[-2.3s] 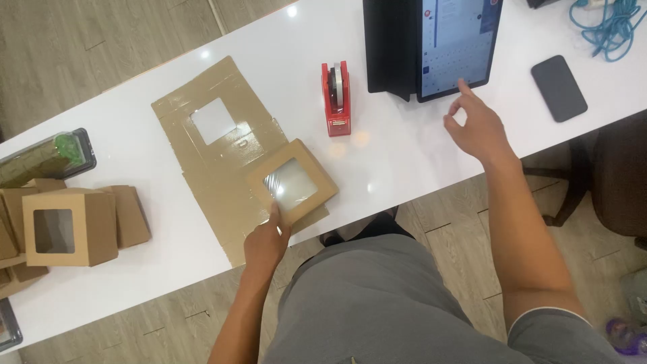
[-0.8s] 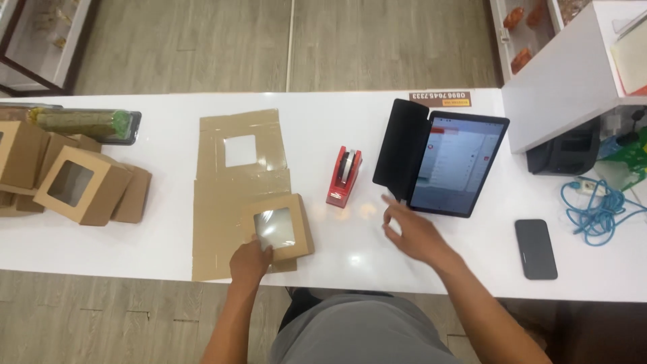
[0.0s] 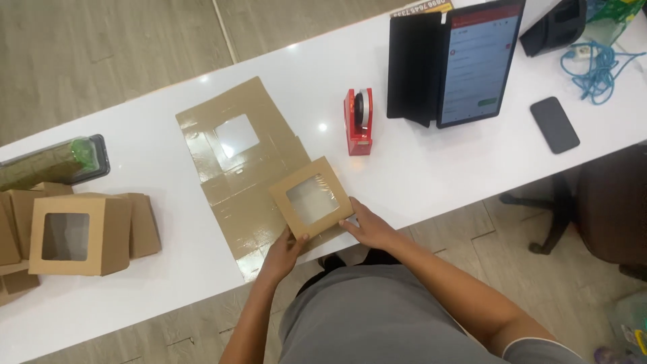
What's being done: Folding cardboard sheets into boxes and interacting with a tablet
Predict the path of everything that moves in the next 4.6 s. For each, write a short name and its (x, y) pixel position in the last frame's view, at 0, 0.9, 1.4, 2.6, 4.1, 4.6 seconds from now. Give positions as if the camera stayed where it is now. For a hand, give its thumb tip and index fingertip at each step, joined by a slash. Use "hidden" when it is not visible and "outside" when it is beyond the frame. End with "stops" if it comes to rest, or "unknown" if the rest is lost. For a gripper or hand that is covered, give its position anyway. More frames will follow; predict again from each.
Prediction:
brown cardboard window box: (310, 198) (303, 205) (299, 208) (285, 219) (306, 207) (363, 210)
left hand: (312, 232)/(294, 221) (289, 236)/(273, 226) (283, 242)/(272, 231) (270, 251)/(252, 249) (234, 259)/(227, 256) (247, 265)/(237, 264)
right hand: (330, 218)/(344, 196) (333, 223)/(339, 208) (494, 86)/(493, 69) (513, 64)/(510, 42) (320, 228)/(318, 196) (380, 233)/(370, 204)

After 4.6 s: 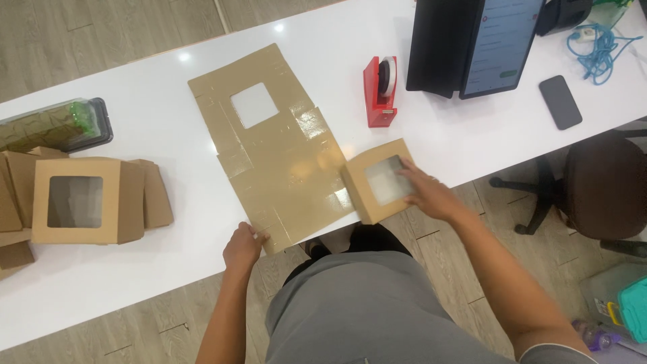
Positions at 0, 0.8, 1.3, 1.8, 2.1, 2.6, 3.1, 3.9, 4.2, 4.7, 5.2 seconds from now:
brown cardboard window box: (382, 181) (471, 149) stops
glossy cardboard box sheet with window: (273, 148) (257, 154) (251, 157) (254, 155) (253, 155) (264, 149) (282, 142) (285, 148) (284, 160) (281, 156) (272, 143)
left hand: (264, 235)/(252, 234) (254, 240)/(240, 244) (250, 245)/(231, 246) (251, 245)/(240, 249) (251, 245)/(238, 248) (261, 237)/(242, 241) (265, 235)/(254, 236) (278, 235)/(258, 229) (280, 248)/(282, 246) (266, 243)/(263, 235) (250, 234)/(245, 230)
right hand: (405, 200)/(394, 172) outside outside (520, 12)/outside outside (474, 146)/(460, 157) (371, 226)/(376, 216) (399, 266)/(398, 261) (391, 231)/(387, 226) (381, 208)/(379, 198) (349, 187)/(350, 180)

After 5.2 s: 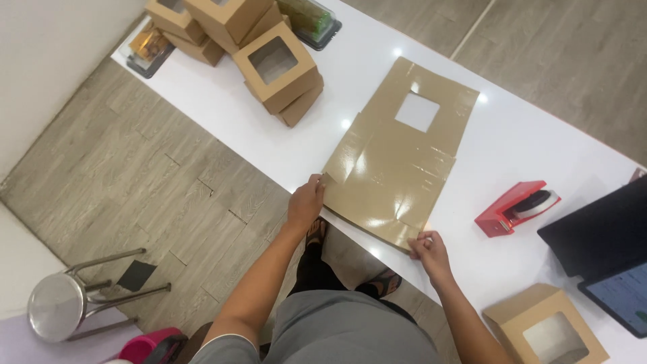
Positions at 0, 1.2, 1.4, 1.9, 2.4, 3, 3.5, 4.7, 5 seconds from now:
glossy cardboard box sheet with window: (398, 155) (388, 149) (390, 147) (388, 140) (381, 139) stops
left hand: (322, 186)/(322, 181) (334, 222)/(347, 201) (339, 217)/(343, 203) (338, 201)/(336, 194) (343, 211)/(331, 201) (346, 211)/(332, 206) (345, 211)/(331, 209) (340, 213)/(332, 192) (335, 217)/(334, 195)
right hand: (409, 239)/(416, 237) (343, 225)/(360, 205) (413, 204)/(421, 189) outside outside outside outside outside (464, 263)/(472, 242)

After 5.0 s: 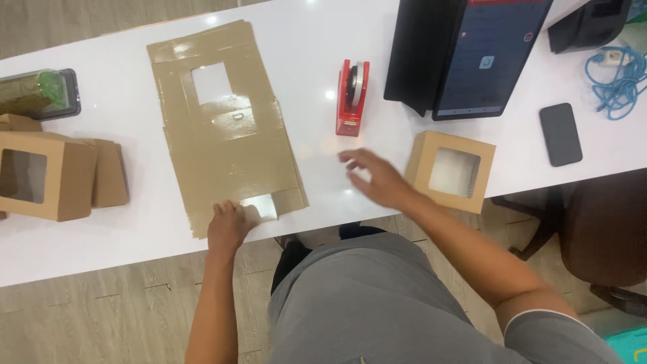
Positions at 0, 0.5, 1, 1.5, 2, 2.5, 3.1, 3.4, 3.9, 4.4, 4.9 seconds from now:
glossy cardboard box sheet with window: (222, 128) (227, 128) (237, 142) (236, 141) (238, 143) (231, 146) (237, 149) (236, 146) (231, 151) stops
left hand: (253, 223)/(236, 207) (252, 233)/(245, 205) (244, 244)/(248, 223) (228, 209)/(222, 201) (227, 214)/(206, 192) (218, 216)/(199, 199) (227, 213)/(206, 191) (222, 213)/(205, 195) (221, 218)/(206, 205) (222, 216)/(208, 203) (189, 195)/(167, 183)
right hand: (350, 177)/(340, 157) (275, 234)/(270, 207) (282, 238)/(274, 220) (270, 205)/(279, 191) (303, 189)/(298, 175) (433, 98)/(448, 88) (432, 108)/(435, 109) (326, 166)/(326, 152) (265, 244)/(266, 226) (269, 228)/(273, 215) (296, 204)/(297, 186)

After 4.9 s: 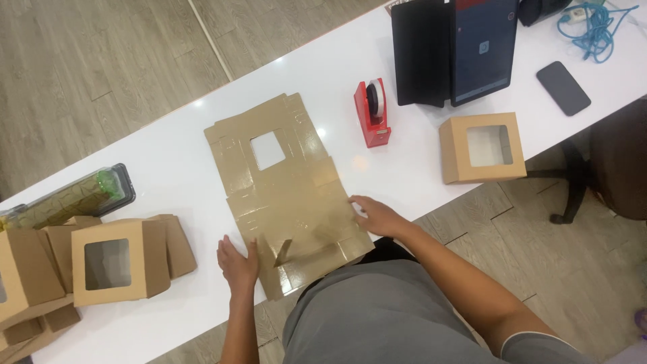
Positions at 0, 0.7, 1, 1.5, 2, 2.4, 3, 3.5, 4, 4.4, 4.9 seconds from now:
glossy cardboard box sheet with window: (283, 188) (286, 190) (282, 192) (282, 194) (280, 195) (284, 190) (288, 187) (291, 189) (288, 197) stops
left hand: (251, 241)/(226, 237) (259, 245)/(253, 243) (256, 248)/(252, 247) (255, 251)/(249, 252) (255, 251)/(248, 253) (259, 242)/(254, 246) (268, 241)/(258, 235) (255, 241)/(249, 229) (263, 259)/(257, 247) (267, 255)/(261, 245) (265, 257)/(253, 251)
right hand: (356, 217)/(349, 202) (474, 28)/(476, 1) (472, 45)/(468, 21) (482, 104)/(483, 104) (488, 110)/(490, 110) (474, 73)/(489, 76) (355, 210)/(360, 189) (326, 233)/(325, 217) (445, 95)/(440, 96) (428, 78)/(429, 77) (411, 97)/(415, 91)

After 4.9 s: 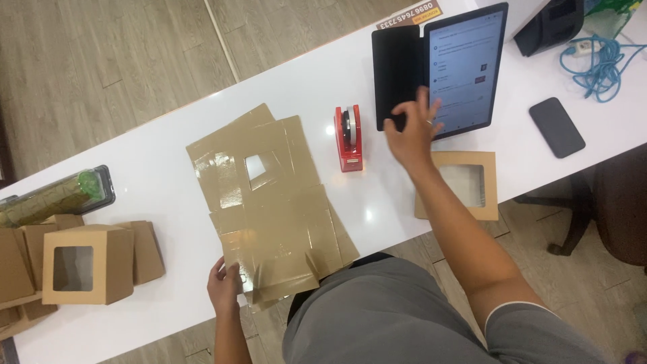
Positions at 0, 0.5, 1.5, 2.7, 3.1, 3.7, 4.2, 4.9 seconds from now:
glossy cardboard box sheet with window: (271, 207) (268, 203) (254, 198) stops
left hand: (234, 266)/(225, 258) (224, 266)/(216, 263) (273, 268)/(254, 240) (262, 243)/(244, 246) (255, 245)/(243, 237) (259, 246)/(243, 242) stops
right hand: (390, 124)/(393, 118) (329, 253)/(329, 225) (283, 264)/(277, 240) (446, 147)/(451, 137) (432, 105)/(436, 105) (446, 162)/(446, 155) (462, 140)/(464, 132) (454, 152)/(450, 145)

